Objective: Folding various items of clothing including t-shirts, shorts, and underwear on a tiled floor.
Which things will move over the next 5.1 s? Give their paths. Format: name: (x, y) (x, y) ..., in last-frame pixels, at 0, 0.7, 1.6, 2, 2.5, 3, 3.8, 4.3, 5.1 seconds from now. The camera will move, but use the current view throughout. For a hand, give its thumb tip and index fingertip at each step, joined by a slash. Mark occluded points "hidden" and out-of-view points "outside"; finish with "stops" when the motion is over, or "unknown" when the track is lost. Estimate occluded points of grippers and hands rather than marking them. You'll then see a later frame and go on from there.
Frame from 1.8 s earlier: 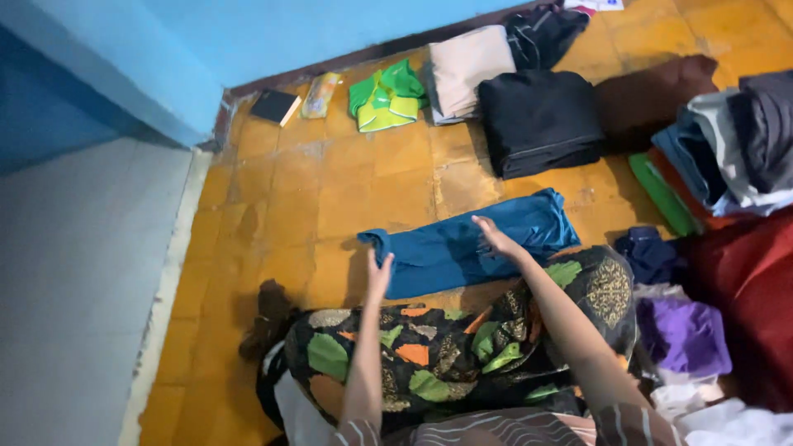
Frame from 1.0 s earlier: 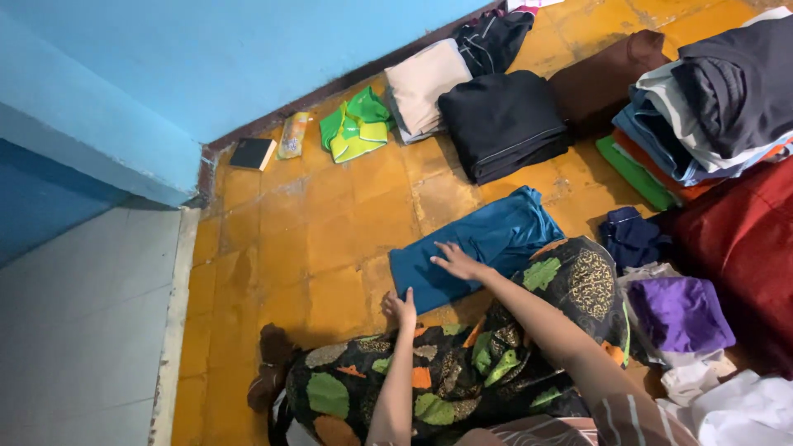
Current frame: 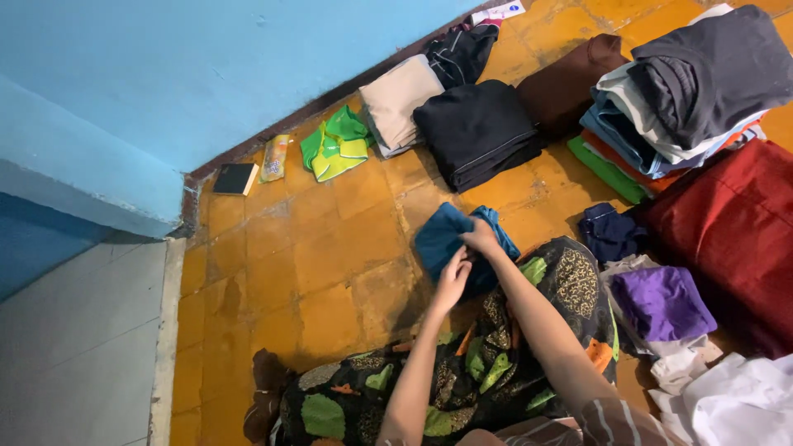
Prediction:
teal garment: (461, 245) (463, 251) (457, 256) (458, 256) (445, 250) (655, 53) (753, 50) (769, 50) (773, 54)
left hand: (470, 263)/(465, 245) (474, 303)/(459, 277) (479, 304)/(449, 280) (477, 302)/(449, 279) (452, 288)/(445, 274) (472, 288)/(459, 271) (478, 293)/(463, 273) (478, 295)/(465, 276) (481, 297)/(467, 279)
right hand: (459, 234)/(463, 220) (479, 234)/(493, 237) (470, 255)/(487, 231) (467, 255)/(471, 257) (451, 252)/(456, 257) (663, 72)/(676, 47) (708, 91)/(710, 45) (689, 108)/(732, 40) (674, 82)/(743, 10)

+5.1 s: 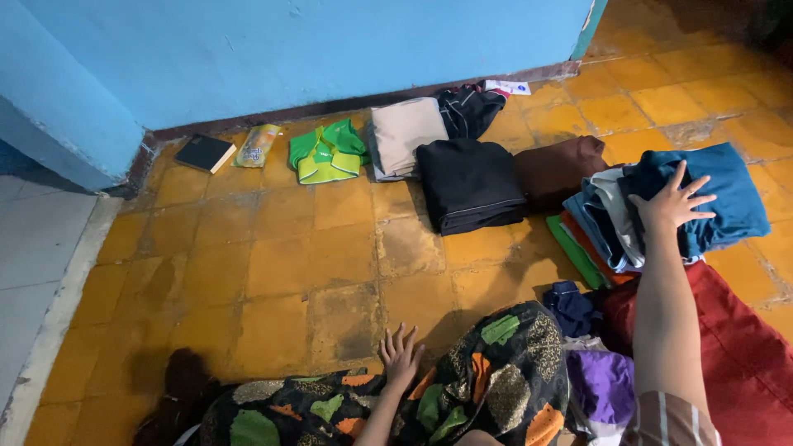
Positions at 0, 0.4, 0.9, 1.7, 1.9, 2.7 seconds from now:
teal garment: (700, 198) (679, 191) (682, 191) hidden hidden hidden
left hand: (425, 344)/(416, 322) (428, 347)/(416, 323) (432, 343)/(419, 318) (261, 358)/(260, 350) (193, 411)/(201, 396) outside
right hand: (626, 196)/(686, 157) (615, 209)/(617, 186) (607, 206)/(635, 167) (398, 231)/(394, 197) (272, 336)/(254, 306) outside

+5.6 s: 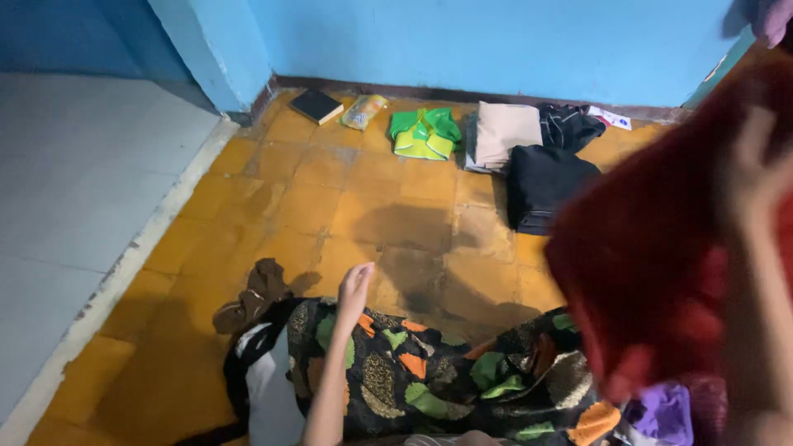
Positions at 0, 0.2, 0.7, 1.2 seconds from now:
red patterned cloth: (663, 235) (543, 156) (422, 257) (422, 257)
left hand: (368, 269)/(371, 266) (368, 274)/(367, 265) (364, 279)/(365, 278) (384, 289)/(356, 279)
right hand: (747, 111)/outside (662, 72)/(689, 52) (496, 370)/(476, 357) (485, 342)/(486, 339)

